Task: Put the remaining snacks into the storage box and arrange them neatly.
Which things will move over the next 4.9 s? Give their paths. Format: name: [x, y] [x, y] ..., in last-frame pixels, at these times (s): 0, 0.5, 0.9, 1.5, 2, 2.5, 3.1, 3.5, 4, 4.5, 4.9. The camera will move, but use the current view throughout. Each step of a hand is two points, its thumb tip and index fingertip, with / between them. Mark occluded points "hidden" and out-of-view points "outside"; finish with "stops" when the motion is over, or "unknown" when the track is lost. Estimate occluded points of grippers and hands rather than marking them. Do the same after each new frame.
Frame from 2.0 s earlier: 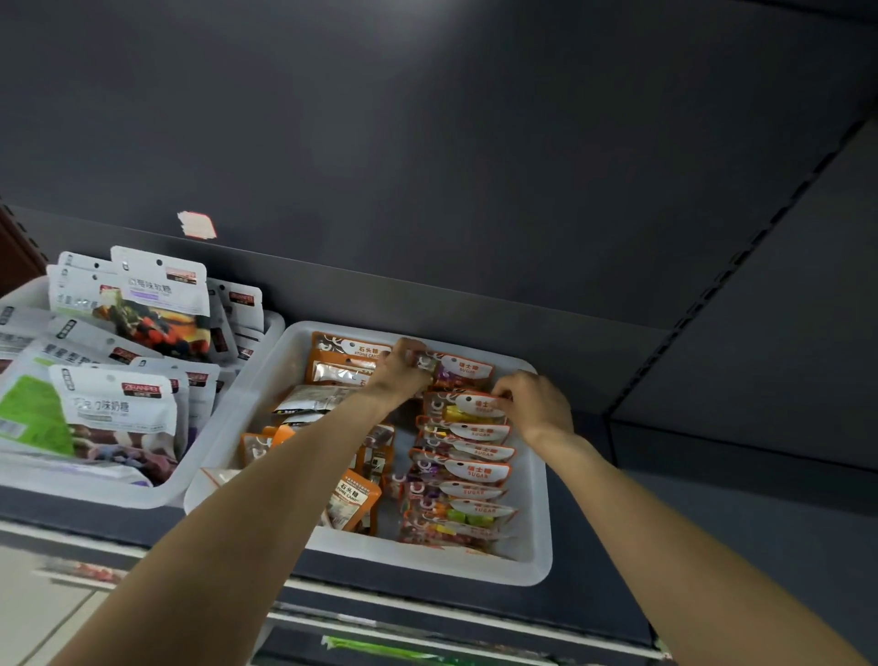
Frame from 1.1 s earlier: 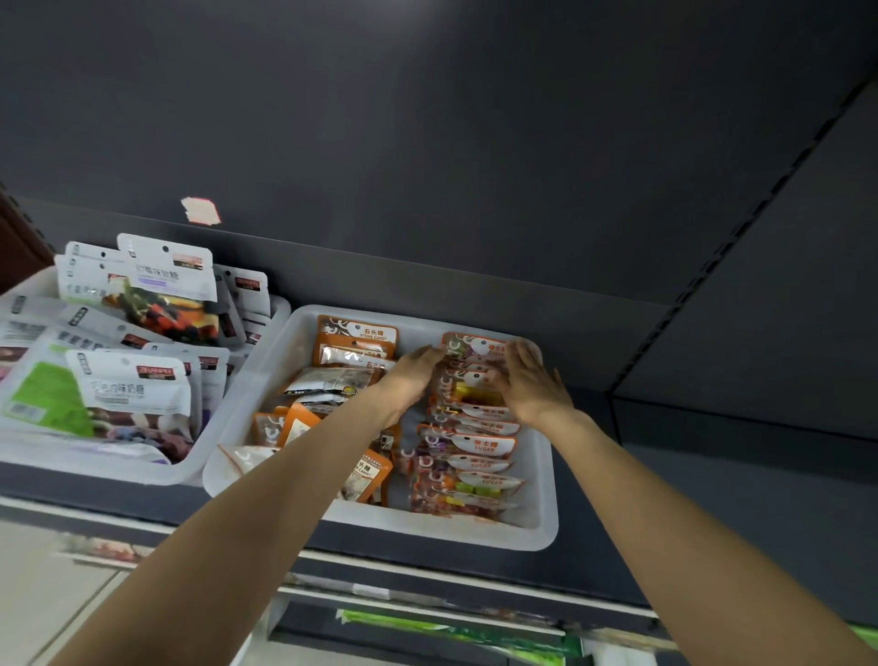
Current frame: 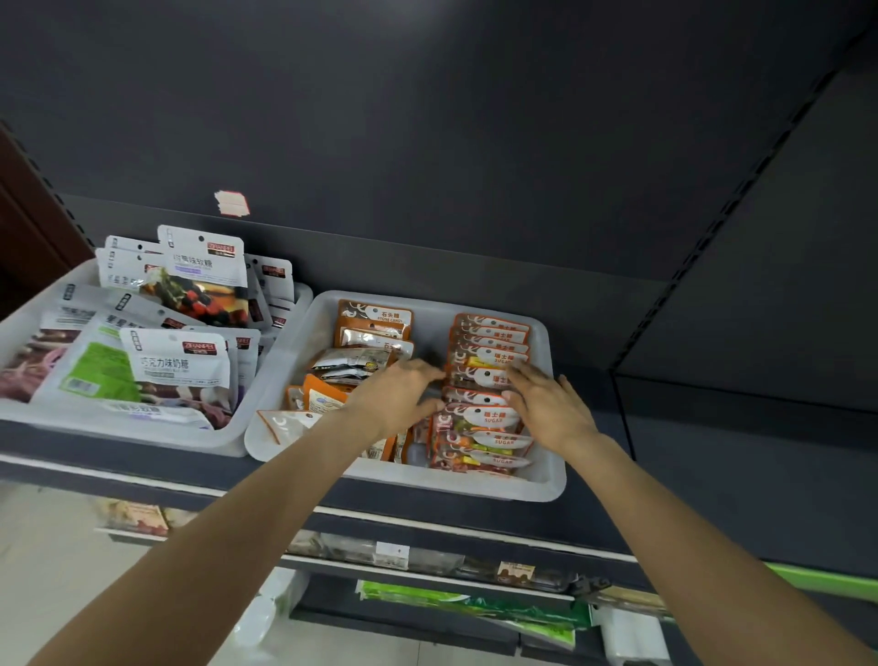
left hand: [445, 395]/[447, 367] [440, 387]/[451, 385] [459, 362]/[453, 351] [483, 359]/[481, 323] [451, 353]/[454, 332] [326, 369]/[339, 351] [350, 388]/[363, 356] [349, 372]/[361, 352] [338, 368]/[329, 298] [337, 370]/[329, 296] [346, 357]/[356, 317]
right hand: [506, 389]/[505, 360] [516, 387]/[515, 357] [513, 398]/[516, 365] [514, 383]/[525, 344] [501, 363]/[500, 335] [361, 362]/[369, 343] [367, 365]/[379, 362] [387, 341]/[397, 320] [389, 337]/[391, 327] [392, 337]/[391, 344] [396, 331]/[400, 337]

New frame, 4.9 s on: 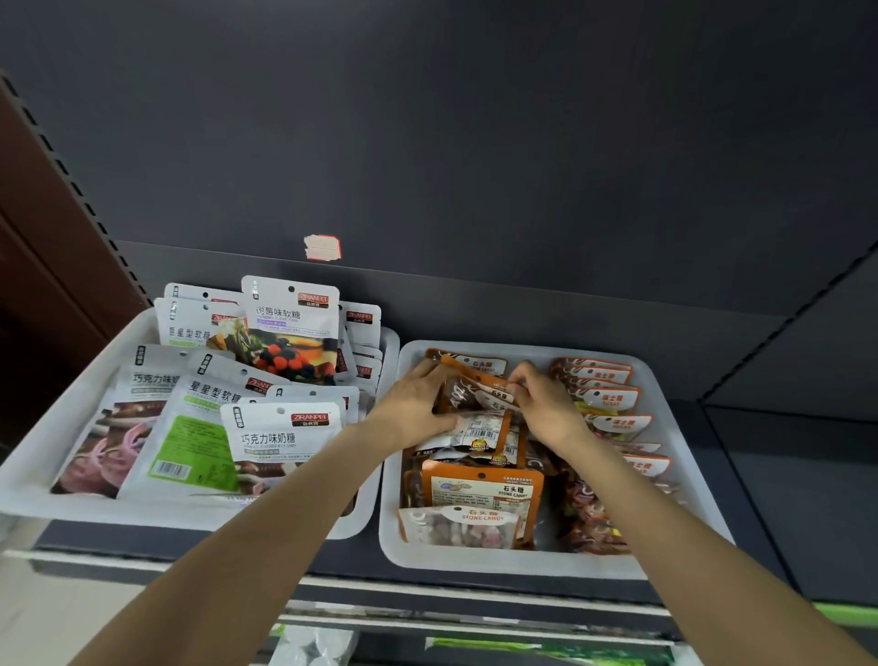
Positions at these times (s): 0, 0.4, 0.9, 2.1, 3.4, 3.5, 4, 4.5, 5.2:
orange and brown stone candy packet: [477, 387] [481, 384] [504, 382] [466, 383] [468, 376] stops
orange and brown stone candy packet: hidden hidden hidden hidden [467, 408] [465, 399] [472, 379] [468, 388] [473, 391]
left hand: [462, 415]/[464, 367] [455, 408]/[463, 400] [462, 416]/[468, 408] [464, 438]/[463, 405] [464, 428]/[461, 391] [448, 408]/[457, 374] [431, 373]/[432, 368] [458, 400]/[465, 369] [431, 378]/[439, 371]
right hand: [508, 381]/[509, 386] [516, 377]/[514, 382] [547, 373]/[542, 375] [477, 386]/[473, 376] [485, 397]/[485, 381] [492, 388]/[493, 379] [509, 390]/[515, 371] [482, 394]/[477, 387] [506, 400]/[500, 398]

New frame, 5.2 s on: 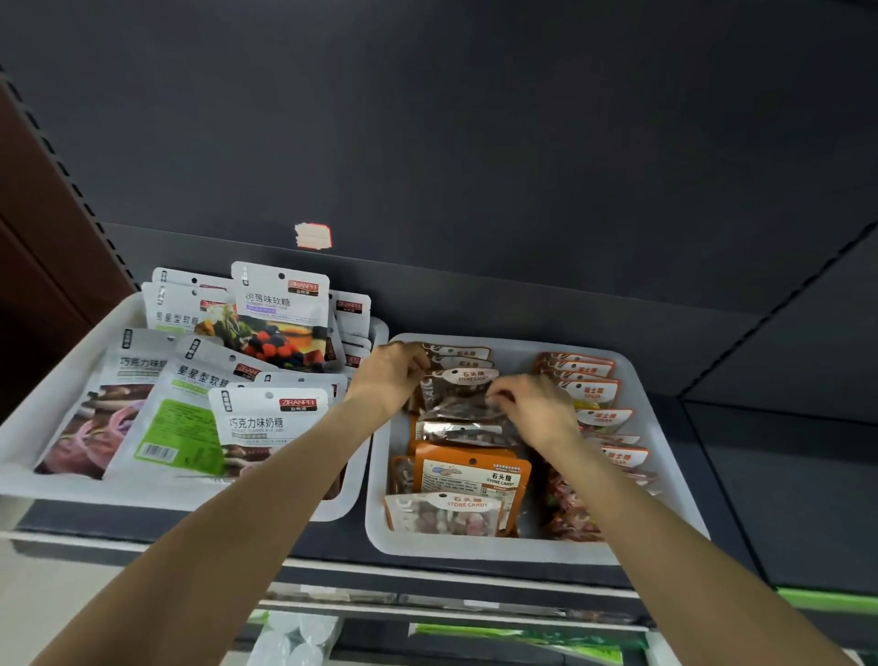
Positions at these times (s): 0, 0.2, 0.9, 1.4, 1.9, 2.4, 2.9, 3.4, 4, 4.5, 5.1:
orange and brown stone candy packet: [464, 408] [464, 387] [461, 386] [470, 377] [461, 370] [461, 370] hidden hidden hidden hidden hidden
orange and brown stone candy packet: hidden hidden hidden [466, 427] [466, 427] [482, 420] [497, 391] [532, 382] [467, 389] [461, 371] [461, 371]
orange and brown stone candy packet: hidden hidden hidden hidden hidden hidden hidden [463, 430] [463, 430] [474, 402] [475, 402]
left hand: [419, 367]/[427, 361] [419, 374]/[430, 360] [453, 362]/[460, 354] [443, 349]/[440, 340] [460, 399]/[460, 383] [459, 411]/[463, 411] [465, 386]/[462, 352] [472, 401]/[483, 361] [462, 377]/[471, 359] [440, 402]/[442, 370] [470, 431]/[460, 396]
right hand: [492, 391]/[485, 388] [505, 382]/[500, 381] [482, 382]/[489, 360] [503, 388]/[513, 386] [497, 383]/[495, 373] [513, 400]/[514, 384] [528, 387]/[537, 394] [568, 388]/[570, 390] [498, 385]/[507, 335] [520, 385]/[515, 385] [511, 391]/[509, 367]

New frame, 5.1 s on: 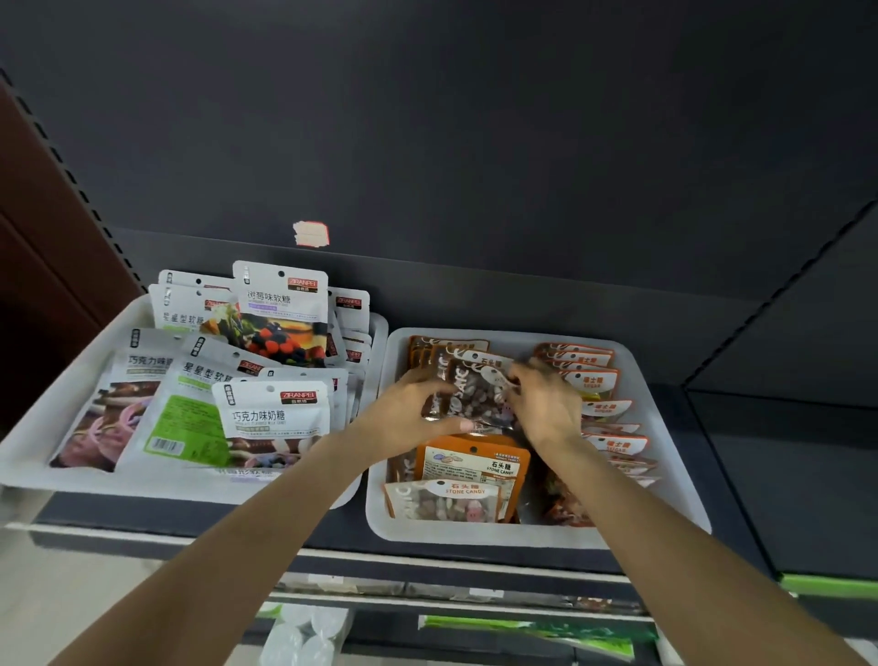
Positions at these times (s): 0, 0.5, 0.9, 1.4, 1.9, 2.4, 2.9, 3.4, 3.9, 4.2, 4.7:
orange and brown stone candy packet: [472, 470] [470, 442] [492, 401] [499, 383] [491, 403] [491, 403] [486, 405] [476, 404] [485, 399] stops
orange and brown stone candy packet: hidden hidden hidden hidden [512, 340] [474, 327] [476, 355] [479, 348] stops
left hand: [468, 420]/[459, 387] [442, 404]/[446, 402] [466, 357]/[463, 339] [505, 388]/[496, 353] [442, 356]/[437, 319] [428, 378]/[442, 352] [454, 415]/[449, 382] [435, 471]/[453, 448] [428, 468]/[458, 449] [430, 468]/[462, 434] [426, 476]/[457, 442]
right hand: [509, 381]/[507, 358] [508, 392]/[496, 374] [523, 369]/[521, 373] [512, 337]/[508, 353] [548, 328]/[540, 331] [505, 314]/[497, 314] [485, 383]/[481, 345] [495, 417]/[486, 366] [474, 456]/[461, 398] [472, 447]/[468, 403] [479, 424]/[471, 419]

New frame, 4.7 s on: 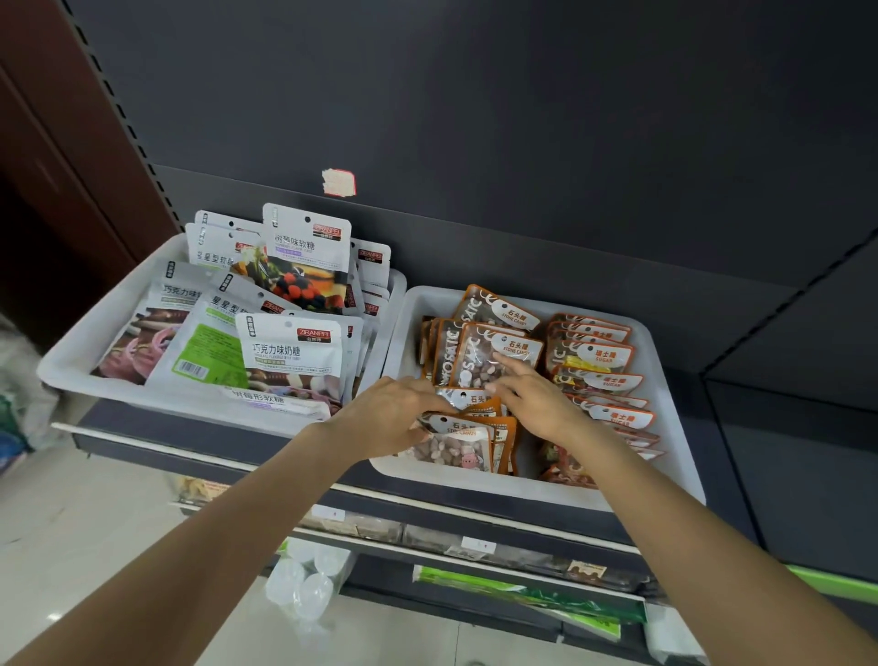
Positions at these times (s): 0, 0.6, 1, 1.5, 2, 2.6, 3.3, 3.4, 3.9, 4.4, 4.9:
orange and brown stone candy packet: [492, 358] [504, 360] [505, 358] [499, 359] [498, 359] [503, 362] [494, 357] [491, 354] [483, 357] [493, 355] [516, 337]
orange and brown stone candy packet: hidden hidden hidden hidden hidden hidden hidden hidden hidden [465, 404] [475, 386]
left hand: [428, 424]/[461, 396] [500, 416]/[473, 393] [499, 411]/[475, 383] [508, 436]/[472, 411] [495, 444]/[473, 411] [508, 447]/[478, 414] [489, 449]/[473, 422] [486, 448]/[471, 422] [485, 448]/[470, 422] [486, 445]/[471, 419] [479, 436]/[471, 398]
right hand: [485, 382]/[478, 379] [517, 388]/[496, 357] [508, 408]/[501, 360] [504, 415]/[502, 377] [508, 409]/[501, 395] [495, 380]/[449, 362] [450, 406]/[416, 379] [451, 409]/[412, 381] [451, 414]/[411, 395] [451, 409]/[440, 399] [446, 364]/[442, 362]

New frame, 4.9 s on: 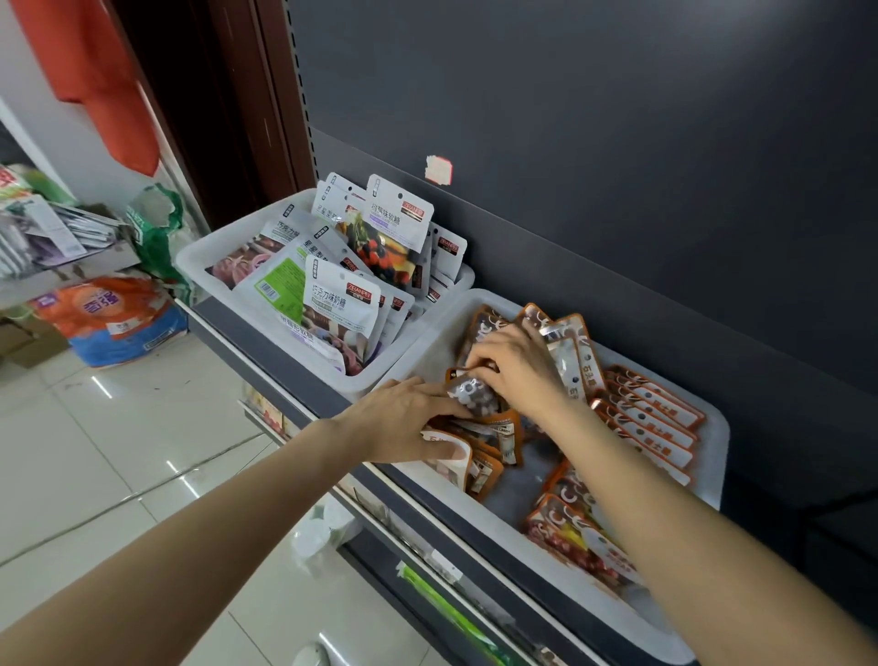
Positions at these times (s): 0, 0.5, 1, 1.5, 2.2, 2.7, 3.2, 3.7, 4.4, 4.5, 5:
orange and brown stone candy packet: [475, 391] [475, 376] [469, 343] [485, 337] [533, 362] [519, 404] [519, 404] [519, 404] [514, 387] [517, 392] [505, 395]
orange and brown stone candy packet: hidden hidden hidden [505, 306] [529, 327] [518, 343] [541, 348] [527, 353] [527, 362] stops
left hand: [462, 443]/[476, 406] [454, 355]/[453, 338] [430, 312]/[437, 318] [452, 327]/[456, 316] [483, 375]/[484, 376] [485, 356]/[481, 327] [525, 390]/[534, 324] [500, 361]/[519, 352] [503, 377]/[522, 355] [497, 379]/[517, 367] [480, 367]/[494, 375]
right hand: [469, 366]/[467, 363] [479, 361]/[476, 353] [520, 376]/[547, 330] [526, 337]/[531, 337] [589, 352]/[584, 346] [544, 345]/[543, 342] [539, 350]/[546, 345] [541, 349]/[534, 336] [536, 379]/[531, 368] [534, 384]/[536, 368] [544, 351]/[540, 356]

